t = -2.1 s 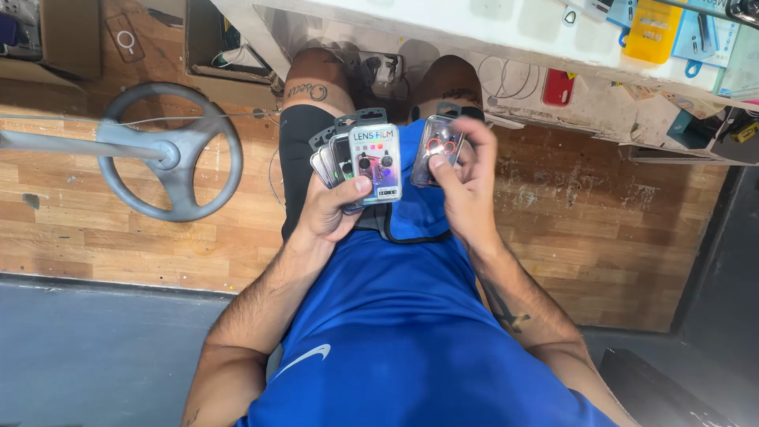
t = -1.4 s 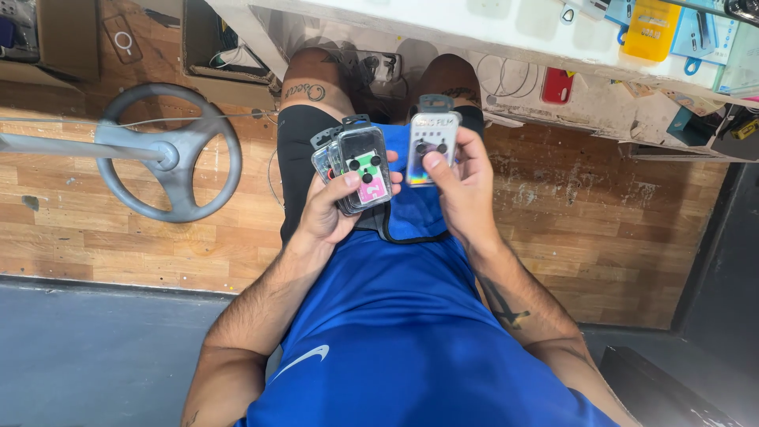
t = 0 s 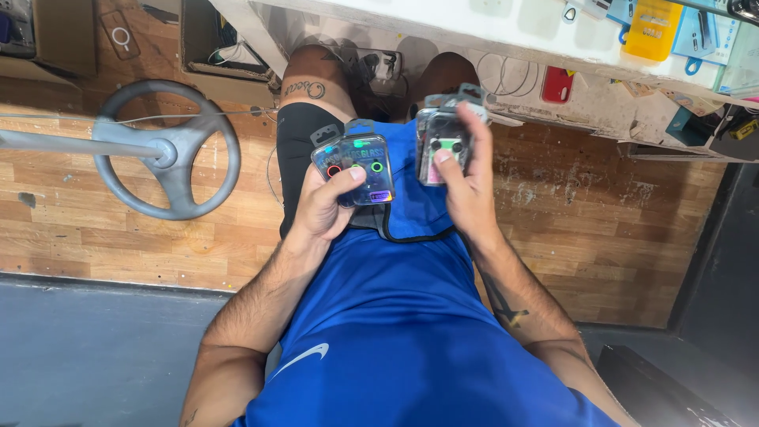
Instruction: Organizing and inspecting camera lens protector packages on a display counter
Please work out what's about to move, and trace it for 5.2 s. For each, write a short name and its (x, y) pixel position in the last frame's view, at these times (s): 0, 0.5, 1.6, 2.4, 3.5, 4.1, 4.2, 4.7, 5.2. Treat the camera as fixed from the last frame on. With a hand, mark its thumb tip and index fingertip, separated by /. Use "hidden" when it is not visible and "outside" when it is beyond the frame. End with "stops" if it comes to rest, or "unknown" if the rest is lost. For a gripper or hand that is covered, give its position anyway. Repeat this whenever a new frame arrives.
stack of lens protector packs with red rings: (356, 170) (386, 166) (395, 174) (388, 184) (393, 190) (380, 191) (380, 185) (386, 185) (374, 183)
left hand: (364, 171)/(365, 148) (391, 168)/(381, 149) (387, 165)/(376, 123) (426, 223)/(398, 158) (429, 216)/(412, 159) (420, 250)/(419, 170) (420, 250)/(420, 160) (420, 221)/(408, 159) (409, 225)/(401, 159)
right hand: (442, 150)/(461, 105) (394, 178)/(418, 133) (403, 184)/(415, 131) (416, 174)/(412, 119) (420, 174)/(394, 145) (415, 198)/(389, 140) (414, 190)/(392, 139) (419, 163)/(393, 133) (415, 175)/(392, 140)

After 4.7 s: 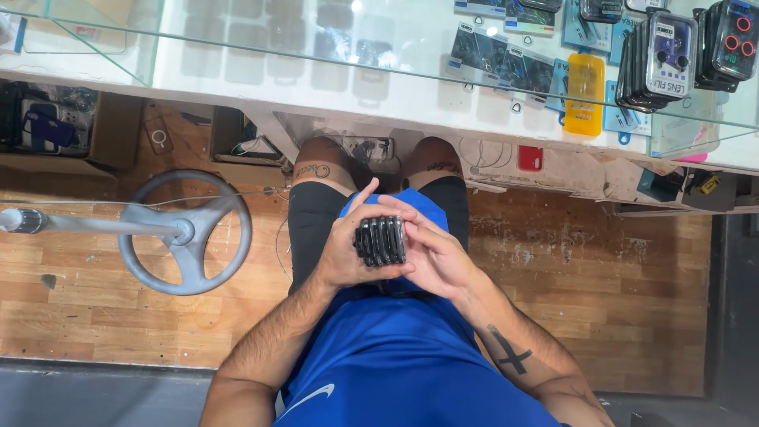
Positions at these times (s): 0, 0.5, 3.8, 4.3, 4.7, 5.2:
stack of clear Lens Film packs: (658, 61) (658, 61) hidden hidden hidden (631, 88)
left hand: (408, 267)/(395, 217) (399, 270)/(390, 218) (374, 224)/(383, 225) (374, 224)/(379, 224) (393, 225)/(400, 225) (560, 129)/(564, 119)

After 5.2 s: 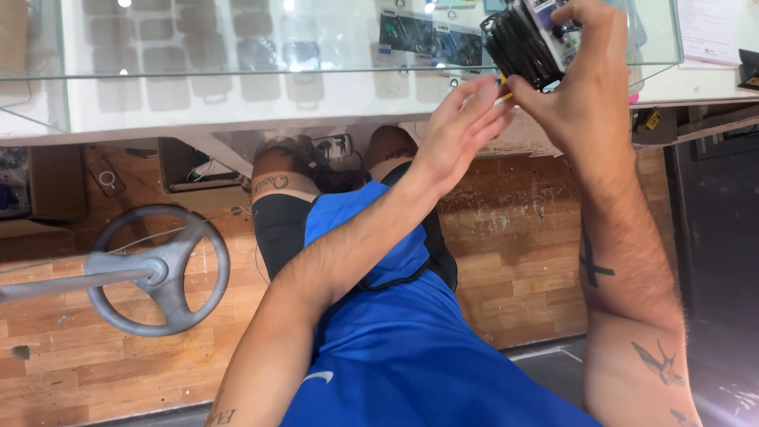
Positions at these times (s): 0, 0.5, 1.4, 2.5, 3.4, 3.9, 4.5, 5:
stack of clear Lens Film packs: (534, 42) (422, 143) (326, 223) (334, 225) (340, 219) (330, 222) (346, 216) (334, 214)
left hand: (487, 93)/(495, 82) (412, 170)/(398, 132) (316, 221)/(318, 199) (334, 225)/(329, 204) (337, 224)/(330, 195) (324, 219)/(323, 200) (340, 214)/(331, 194) (332, 213)/(319, 193)
right hand: (522, 75)/(564, 17) (413, 184)/(439, 149) (339, 236)/(338, 215) (359, 211)/(368, 187) (354, 226)/(361, 201) (389, 192)/(390, 174) (370, 210)/(366, 185) (380, 203)/(371, 184)

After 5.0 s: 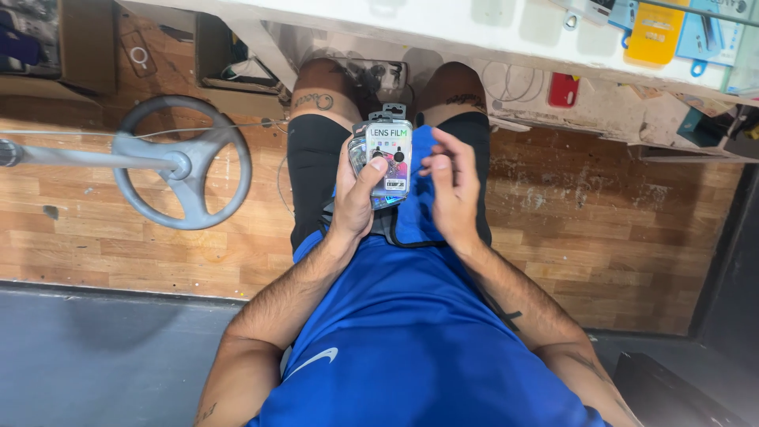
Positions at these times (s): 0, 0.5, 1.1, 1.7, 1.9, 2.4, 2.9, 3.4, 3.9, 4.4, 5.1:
stack of clear Lens Film packs: (383, 159) (393, 163) (388, 166) (396, 167) (398, 166) (398, 162) (386, 165) (389, 165) (387, 167) (379, 167) (391, 172)
left hand: (383, 158)/(371, 130) (386, 159)/(374, 131) (379, 156)/(376, 132) (382, 154)/(375, 122) (373, 157)/(374, 126) (376, 149)/(378, 128) (364, 149)/(372, 132) (367, 148)/(374, 136) (374, 149)/(366, 129) (377, 153)/(359, 129) (392, 159)/(371, 132)
right hand: (442, 159)/(435, 134) (414, 173)/(429, 143) (428, 163)/(439, 134) (405, 190)/(427, 134) (412, 179)/(427, 130) (415, 168)/(418, 135) (436, 154)/(453, 125) (425, 162)/(438, 134) (425, 170)/(426, 134) (441, 155)/(450, 131) (422, 169)/(418, 148)

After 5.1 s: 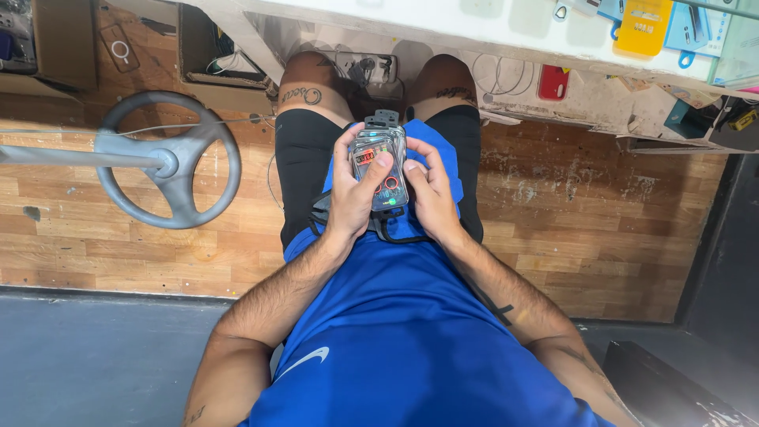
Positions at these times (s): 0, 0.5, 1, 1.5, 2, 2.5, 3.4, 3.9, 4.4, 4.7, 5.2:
left hand: (381, 153)/(358, 125) (379, 154)/(357, 126) (371, 147)/(356, 124) (375, 150)/(357, 128) (372, 153)/(355, 126) (357, 149)/(347, 129) (366, 149)/(344, 128) (364, 151)/(350, 127) (355, 143)/(345, 127) (360, 145)/(349, 128) (363, 146)/(352, 128)
right hand: (411, 163)/(407, 141) (393, 180)/(405, 150) (427, 148)/(431, 124) (405, 166)/(405, 124) (389, 176)/(400, 156) (445, 140)/(451, 122) (404, 161)/(404, 129) (390, 173)/(401, 148) (433, 144)/(449, 114) (409, 160)/(414, 130) (396, 173)/(402, 130)

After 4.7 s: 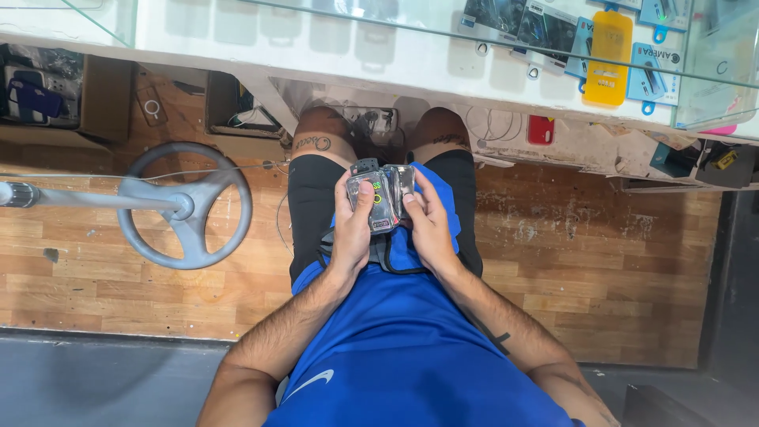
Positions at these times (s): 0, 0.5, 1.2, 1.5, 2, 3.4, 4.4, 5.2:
left hand: (364, 182)/(355, 169) (367, 182)/(358, 169) (356, 180)/(357, 163) (358, 178)/(353, 166) (365, 174)/(359, 161) (377, 184)/(384, 173) (378, 184)/(378, 174) (373, 185)/(367, 170)
right hand: (409, 195)/(413, 170) (397, 205)/(401, 169) (398, 203)/(406, 191) (426, 187)/(437, 168) (406, 195)/(413, 174) (389, 213)/(399, 185) (412, 191)/(406, 170) (401, 201)/(412, 180)

